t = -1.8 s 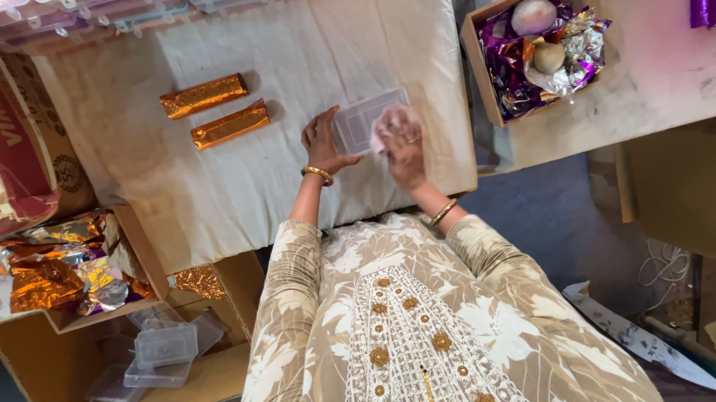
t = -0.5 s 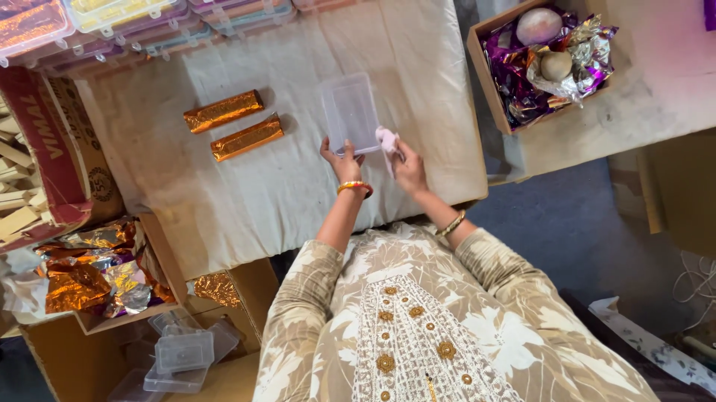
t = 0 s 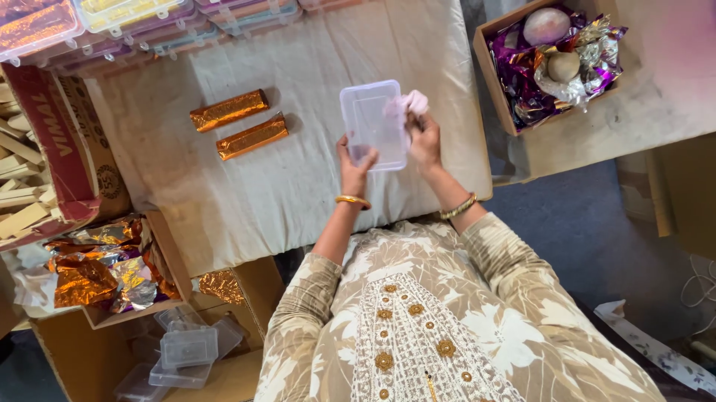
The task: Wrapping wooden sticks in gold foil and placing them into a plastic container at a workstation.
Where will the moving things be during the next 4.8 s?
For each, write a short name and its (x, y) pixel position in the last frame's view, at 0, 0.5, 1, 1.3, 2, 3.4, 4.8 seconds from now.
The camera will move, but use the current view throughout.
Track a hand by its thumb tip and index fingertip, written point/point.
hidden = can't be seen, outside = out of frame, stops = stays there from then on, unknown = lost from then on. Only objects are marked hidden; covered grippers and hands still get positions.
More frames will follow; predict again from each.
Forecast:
clear plastic hinged container: (374, 126) (386, 148) (371, 130) (356, 140) (356, 147) (387, 170) (381, 158)
pink wiping cloth: (408, 105) (413, 86) (427, 109) (415, 129) (398, 131) (386, 134) (398, 127)
left hand: (375, 153)/(352, 134) (373, 160)/(358, 139) (341, 135)/(302, 113) (344, 147)/(320, 137) (342, 144)/(310, 126) (385, 176)/(368, 141) (369, 155)/(361, 120)
right hand: (407, 119)/(404, 112) (423, 94)/(418, 88) (409, 119)/(419, 99) (405, 133)/(402, 118) (391, 143)/(387, 126) (382, 145)/(370, 132) (392, 138)/(390, 114)

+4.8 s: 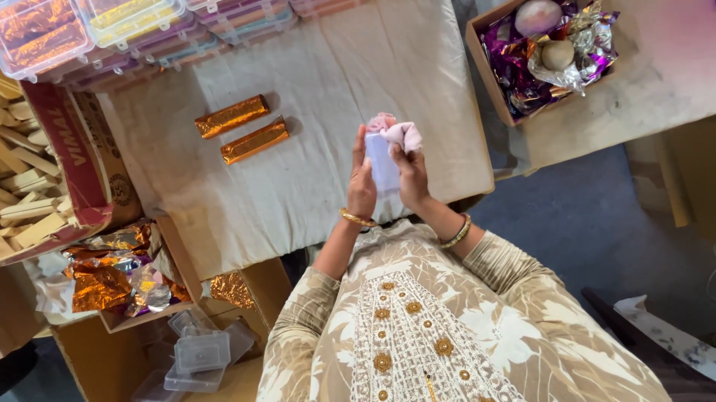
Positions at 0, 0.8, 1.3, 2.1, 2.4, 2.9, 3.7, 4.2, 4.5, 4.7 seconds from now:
clear plastic hinged container: (383, 164) (352, 170) (337, 164) (369, 189) (333, 159) (380, 184) (368, 169) (326, 159) (359, 169) (364, 167)
pink wiping cloth: (398, 133) (364, 134) (369, 160) (359, 142) (349, 200) (339, 184) (334, 176) (352, 185) (346, 163) (370, 134)
left hand: (371, 161)/(362, 127) (321, 160)/(339, 120) (285, 165)/(316, 122) (320, 161)/(366, 129) (280, 162)/(312, 121) (357, 168)/(371, 145) (304, 160)/(333, 124) (278, 163)/(306, 130) (314, 157)/(348, 137) (323, 152)/(340, 126)
right hand: (393, 144)/(390, 121) (360, 160)/(350, 129) (368, 181)/(353, 159) (362, 165)/(341, 137) (354, 218)/(330, 202) (341, 206)/(315, 191) (346, 188)/(318, 176) (355, 206)/(339, 183) (355, 176)/(334, 155) (374, 143)/(364, 130)

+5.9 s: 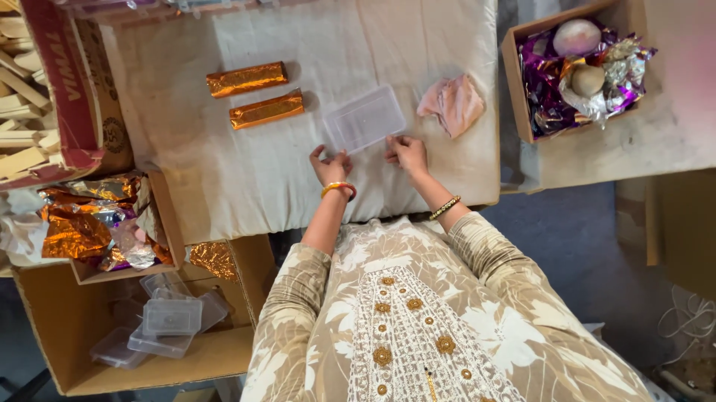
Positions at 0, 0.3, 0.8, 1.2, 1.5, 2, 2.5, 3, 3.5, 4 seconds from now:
clear plastic hinged container: (365, 119) (379, 96) (370, 130) (354, 125) (359, 125) (366, 120) (367, 121) (368, 122) (370, 120) (374, 124)
left hand: (343, 151)/(328, 149) (354, 144)/(345, 140) (388, 164)/(358, 143) (326, 137)/(305, 133) (341, 147)/(324, 140) (344, 141)/(330, 131) (344, 141)/(327, 130) (345, 144)/(326, 129) (362, 162)/(328, 119) (371, 161)/(325, 105)
right hand: (388, 137)/(387, 144) (401, 133)/(412, 114) (405, 122)/(424, 92) (391, 143)/(402, 135) (390, 139)/(401, 139) (393, 137)/(406, 132) (391, 138)/(401, 131) (392, 138)/(402, 127) (392, 144)/(408, 122) (398, 138)/(417, 113)

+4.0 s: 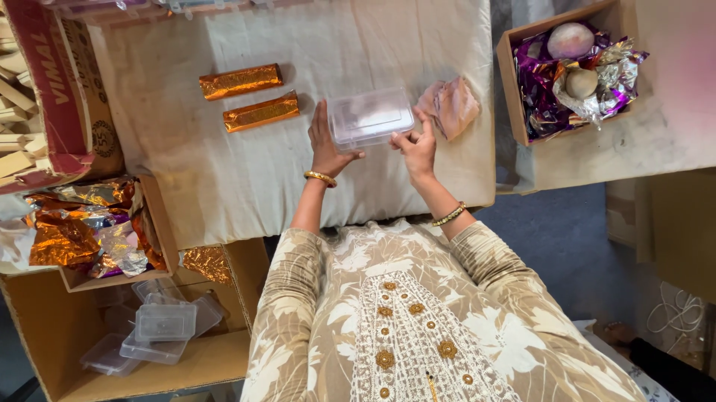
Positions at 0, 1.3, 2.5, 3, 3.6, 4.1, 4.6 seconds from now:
clear plastic hinged container: (370, 119) (380, 116) (365, 126) (378, 121) (382, 122) (380, 124) (381, 130)
pink wiping cloth: (450, 107) (380, 149) (362, 98) (348, 113) (350, 118) (348, 114) (375, 112)
left hand: (368, 157)/(321, 100) (350, 134)/(344, 114) (359, 151)/(354, 125) (359, 148)/(343, 130) (360, 150)/(346, 133) stops
right hand: (395, 133)/(414, 108) (395, 157)/(379, 140) (365, 105)/(353, 94) (352, 119)/(340, 113) (351, 123)/(346, 115) (354, 124)/(341, 110) (382, 120)/(376, 105)

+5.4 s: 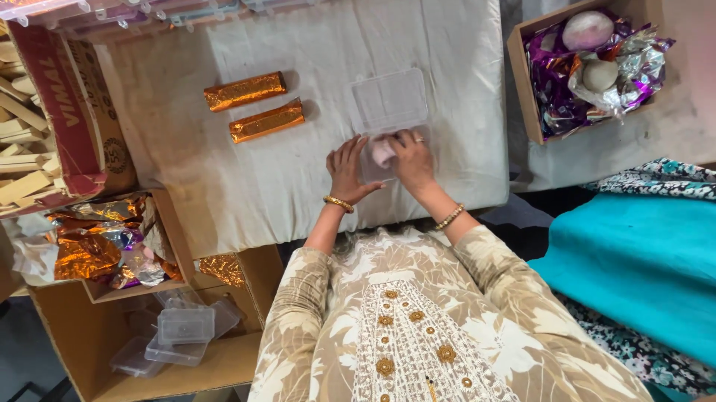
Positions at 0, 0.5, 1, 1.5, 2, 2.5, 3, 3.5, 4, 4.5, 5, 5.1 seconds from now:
pink wiping cloth: (384, 151) (397, 154) (368, 165) (377, 168) (379, 174) (393, 154) (369, 164) (376, 150) (379, 150) (383, 169) (380, 153) (389, 153)
right hand: (392, 160)/(388, 138) (408, 164)/(402, 145) (372, 163)/(367, 160) (383, 177)/(379, 164) (387, 181)/(380, 176) (398, 159)/(394, 148) (372, 165)/(365, 156) (389, 151)/(384, 140) (391, 158)/(394, 145) (392, 170)/(392, 162) (388, 160)/(381, 145) (398, 163)/(394, 147)

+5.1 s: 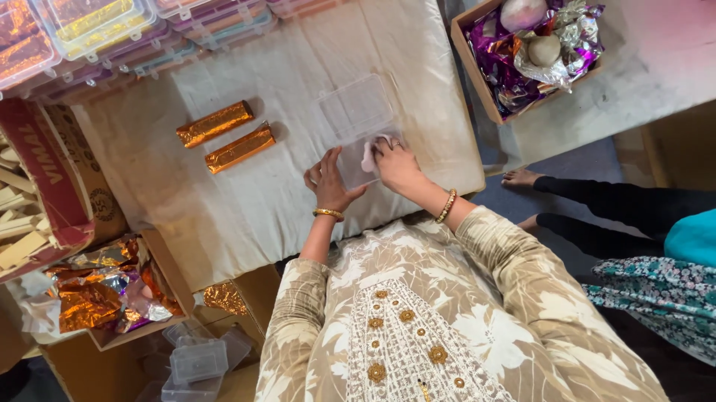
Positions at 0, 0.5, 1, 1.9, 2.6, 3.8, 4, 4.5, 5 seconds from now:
pink wiping cloth: (370, 155) (372, 155) (358, 176) (355, 169) (359, 152) (355, 170) (366, 158) (350, 163) (376, 173)
right hand: (380, 164)/(374, 148) (380, 159)/(381, 148) (369, 185)/(362, 179) (366, 174)/(358, 156) (366, 153)/(360, 146) (354, 179)/(356, 174) (363, 160)/(363, 154) (354, 174)/(348, 166) (377, 177)/(378, 170)

